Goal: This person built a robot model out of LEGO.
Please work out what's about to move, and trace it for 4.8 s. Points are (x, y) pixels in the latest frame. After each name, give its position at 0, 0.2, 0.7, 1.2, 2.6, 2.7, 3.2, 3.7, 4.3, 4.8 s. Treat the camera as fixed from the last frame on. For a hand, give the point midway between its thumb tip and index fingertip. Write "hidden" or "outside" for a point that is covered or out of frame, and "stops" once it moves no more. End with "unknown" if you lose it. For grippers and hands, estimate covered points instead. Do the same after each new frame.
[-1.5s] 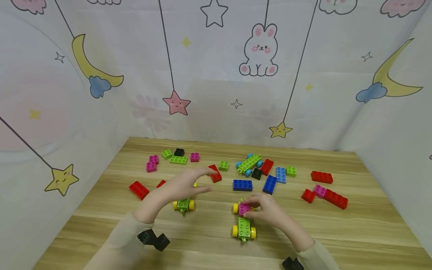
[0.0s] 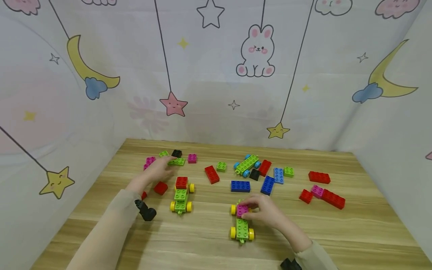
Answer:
lime green flat 2x4 plate: (177, 161) (177, 162) (178, 161) (177, 165) (176, 167) (176, 167) (176, 167) (177, 157) (200, 160) (226, 185)
left hand: (173, 164) (174, 164) (175, 165) (174, 165) (174, 165) (174, 165) (173, 166) (175, 158) (198, 162) (224, 186)
right hand: (235, 209) (236, 209) (236, 209) (236, 208) (236, 209) (236, 209) (236, 209) (236, 209) (237, 201) (238, 192)

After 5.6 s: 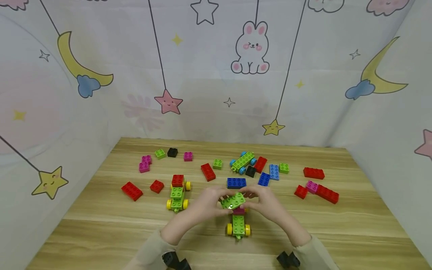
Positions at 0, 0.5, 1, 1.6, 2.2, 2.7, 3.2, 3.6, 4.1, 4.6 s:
lime green flat 2x4 plate: (234, 201) (237, 208) (237, 209) (237, 209) (237, 210) (237, 205) (239, 208) (243, 209) (241, 211) (240, 211)
left hand: (231, 201) (229, 207) (230, 211) (230, 211) (233, 208) (232, 204) (235, 207) (232, 204) stops
right hand: (235, 197) (236, 201) (236, 202) (237, 202) (237, 201) (233, 202) (232, 207) (237, 207) (234, 210) (234, 210)

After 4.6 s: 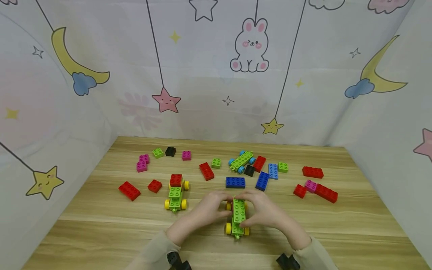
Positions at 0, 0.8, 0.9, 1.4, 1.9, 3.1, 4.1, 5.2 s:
right hand: (233, 210) (232, 210) (232, 210) (231, 210) (232, 210) (231, 211) (231, 209) (243, 200)

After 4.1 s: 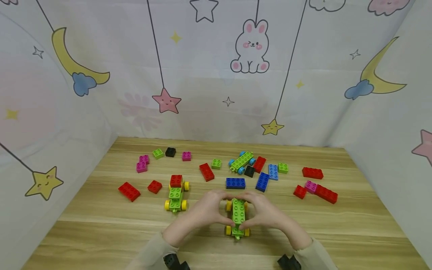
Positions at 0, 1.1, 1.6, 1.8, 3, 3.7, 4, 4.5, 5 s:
red 2x2 brick: (300, 192) (300, 192) (300, 192) (300, 192) (298, 192) (297, 193) (296, 191) (278, 182) (253, 184)
right hand: (232, 210) (243, 201) (286, 182) (294, 182) (293, 192) (291, 191) (289, 189) (273, 179) (247, 182)

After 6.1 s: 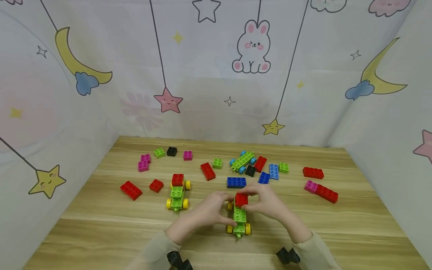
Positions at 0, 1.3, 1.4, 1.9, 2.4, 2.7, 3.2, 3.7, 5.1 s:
left hand: (232, 209) (233, 209) (232, 209) (232, 210) (232, 210) (232, 210) (233, 209) (235, 205) (233, 198)

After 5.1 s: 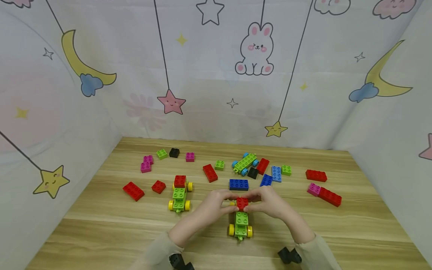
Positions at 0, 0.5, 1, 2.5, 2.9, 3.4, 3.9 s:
lime green flat 2x4 plate: (242, 217) (242, 217) (242, 217) (275, 202) (293, 200) (298, 201) (298, 201)
red 2x2 brick: (242, 204) (242, 204) (242, 203) (276, 190) (294, 187) (298, 188) (297, 189)
green car base with yellow wheels and pink brick: (241, 227) (241, 227) (241, 227) (273, 210) (291, 207) (295, 208) (295, 208)
right hand: (237, 202) (238, 202) (237, 202) (268, 190) (285, 186) (289, 187) (289, 188)

